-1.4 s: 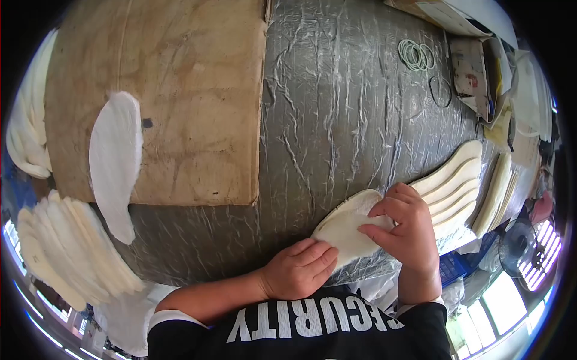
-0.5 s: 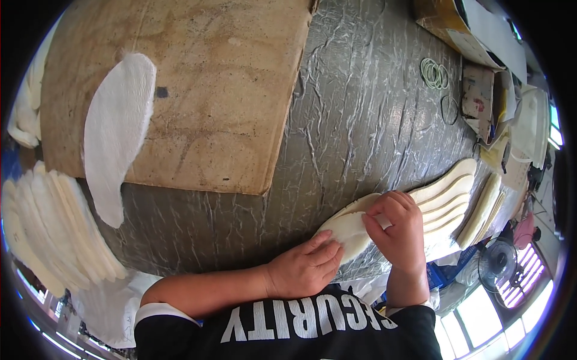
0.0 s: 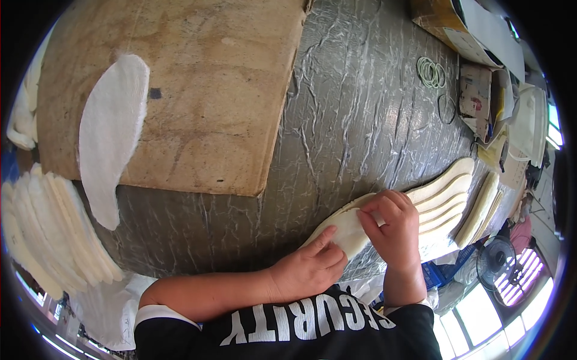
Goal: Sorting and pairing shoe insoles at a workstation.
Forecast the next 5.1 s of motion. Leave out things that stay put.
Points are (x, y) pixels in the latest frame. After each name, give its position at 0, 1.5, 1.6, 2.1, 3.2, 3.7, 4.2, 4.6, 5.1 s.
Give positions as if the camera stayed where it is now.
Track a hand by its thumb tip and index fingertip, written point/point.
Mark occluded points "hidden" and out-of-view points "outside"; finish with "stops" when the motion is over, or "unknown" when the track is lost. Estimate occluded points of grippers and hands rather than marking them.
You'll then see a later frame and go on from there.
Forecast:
fleece-lined cream insole: (343, 231) (347, 229) (347, 229) (348, 228) (355, 240) (332, 252) (331, 301) (321, 321) (315, 329)
left hand: (327, 272)/(330, 258) (330, 269)/(328, 261) (330, 269)/(328, 261) (329, 269)/(328, 261) (351, 231)/(355, 210) (340, 231)/(344, 203) (335, 309)/(350, 285) (315, 317)/(330, 323) (313, 323)/(316, 332)
right hand: (364, 213)/(372, 214) (364, 211)/(369, 206) (364, 210)/(369, 206) (370, 218)/(374, 204) (370, 208)/(379, 195) (355, 242)/(383, 216) (340, 285)/(353, 273) (332, 298)/(340, 292) (324, 308)/(331, 307)

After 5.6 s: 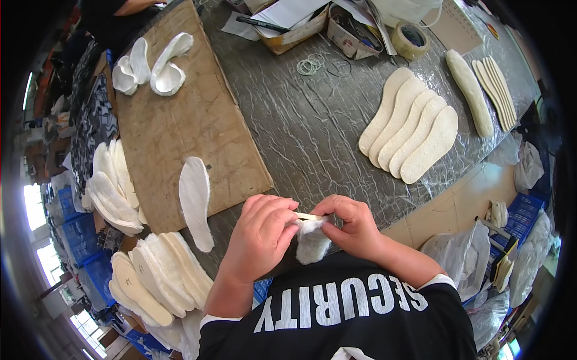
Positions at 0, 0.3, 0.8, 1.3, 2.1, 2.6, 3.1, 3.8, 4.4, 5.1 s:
fleece-lined cream insole: (311, 237) (310, 236) (311, 235) (313, 234) (297, 219) (297, 214) (303, 218) (322, 222) (332, 232) (326, 218)
left hand: (293, 229)/(291, 219) (289, 227)/(288, 221) (298, 218)/(294, 215) (308, 235)/(300, 215) (259, 215)/(258, 185) (289, 243)/(271, 212) (283, 224)/(282, 217) (311, 218)/(310, 210) (316, 225)/(317, 220) (283, 207)/(292, 201)

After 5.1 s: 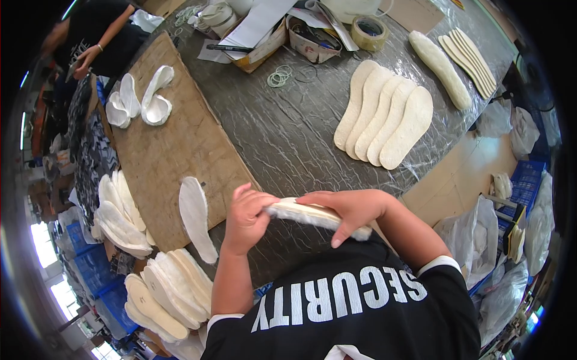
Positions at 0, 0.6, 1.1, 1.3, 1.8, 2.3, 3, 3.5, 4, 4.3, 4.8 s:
fleece-lined cream insole: (311, 214) (306, 213) (311, 200) (316, 199) (308, 212) (186, 240) hidden hidden hidden hidden hidden
white fleece insole liner: (195, 218) (195, 218) (195, 218) (195, 218) (195, 218) (195, 218) (197, 205) (235, 218) (297, 221) (313, 207) (371, 192)
left hand: (270, 210)/(277, 203) (265, 222)/(268, 215) (300, 241)/(299, 229) (300, 223)/(292, 205) (318, 227)/(296, 197) (206, 257)/(197, 251) (214, 220)/(181, 216) (245, 231)/(222, 214) (274, 229)/(272, 204) (269, 215)/(267, 202) (353, 151)/(358, 139)
right hand: (332, 248)/(299, 198) (351, 204)/(332, 196) (350, 180)/(336, 172) (357, 177)/(351, 159) (303, 193)/(301, 161) (336, 168)/(335, 150) (334, 173)/(332, 161) (317, 191)/(315, 179) (318, 179)/(321, 172) (332, 177)/(330, 171) (334, 197)/(336, 186)

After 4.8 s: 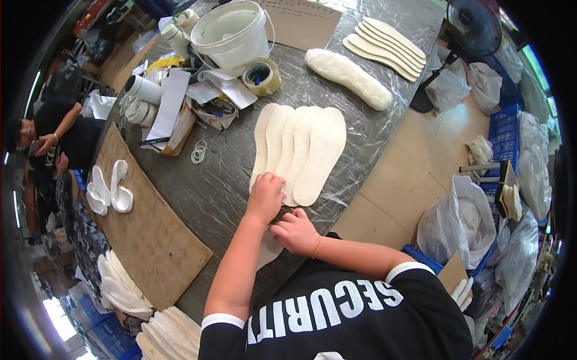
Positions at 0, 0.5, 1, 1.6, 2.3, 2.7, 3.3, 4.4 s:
white fleece insole liner: (270, 249) (270, 249) (270, 249) (270, 249) (270, 249) (270, 249) (270, 249) (275, 229)
cream insole marked 6T: (322, 154) (324, 145) (323, 142) (431, 147) (255, 244) (267, 262) (251, 257) (259, 256)
left hand: (280, 196)/(282, 183) (274, 191)/(277, 180) (273, 187)/(276, 177) (269, 182)/(267, 181) (246, 238)/(254, 214) (284, 293)/(252, 249) (256, 289)/(232, 258) (252, 289)/(235, 262)
right hand: (275, 241)/(273, 232) (307, 189)/(301, 175) (308, 179)/(300, 174) (460, 138)/(455, 131) (293, 229)/(283, 219) (282, 228)/(278, 222) (298, 227)/(298, 215) (289, 233)/(286, 226)

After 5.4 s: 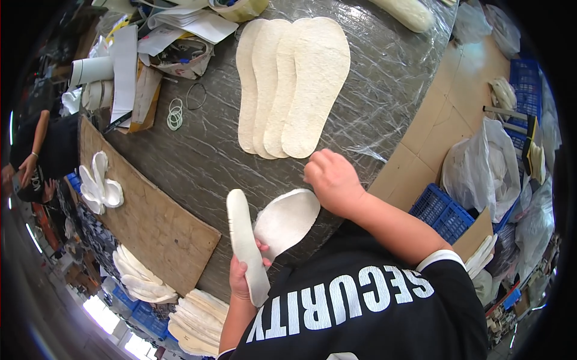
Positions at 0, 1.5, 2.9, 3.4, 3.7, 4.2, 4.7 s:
cream insole marked 6T: (246, 246) (283, 229) (265, 219) (268, 219) (270, 219) (276, 218) (297, 225)
left hand: (241, 265)/(253, 240) (278, 257)/(258, 230) (268, 250)/(244, 219) (273, 250)/(244, 220) (277, 250)/(246, 220) (283, 249)/(249, 218) (304, 255)/(275, 228)
right hand: (308, 181)/(312, 178) (333, 200)/(323, 186) (316, 246)/(308, 239) (316, 247)/(311, 240) (316, 247)/(311, 239) (322, 245)/(318, 238) (328, 227)/(309, 203)

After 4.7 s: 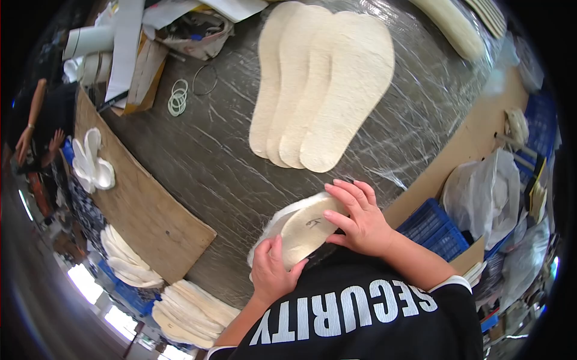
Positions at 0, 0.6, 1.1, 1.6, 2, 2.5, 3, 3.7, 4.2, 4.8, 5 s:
white fleece insole liner: (277, 223) (275, 228) (279, 227) (279, 224) (281, 218) (282, 226) (284, 220) (287, 224) stops
cream insole marked 6T: (300, 236) (303, 241) (302, 244) (303, 238) (303, 235) (302, 244) (311, 236) (304, 244) (305, 249) (294, 243) (294, 244)
left hand: (302, 264)/(276, 236) (297, 259)/(292, 247) (293, 259)/(297, 255) (295, 257)/(286, 242) (295, 257)/(282, 235) (293, 257)/(297, 253) (296, 256)/(289, 235) (294, 255)/(295, 249) (291, 255)/(288, 257) (285, 249)/(275, 252) (284, 248)/(276, 254)
right hand: (332, 241)/(319, 218) (336, 192)/(331, 186) (332, 201)/(338, 201) (329, 197)/(337, 197) (330, 197)/(334, 196) (332, 211)/(338, 211) (331, 207)/(335, 206) (340, 228)/(341, 226) (334, 232)/(336, 237) (339, 251)/(333, 227) (341, 252)/(336, 230)

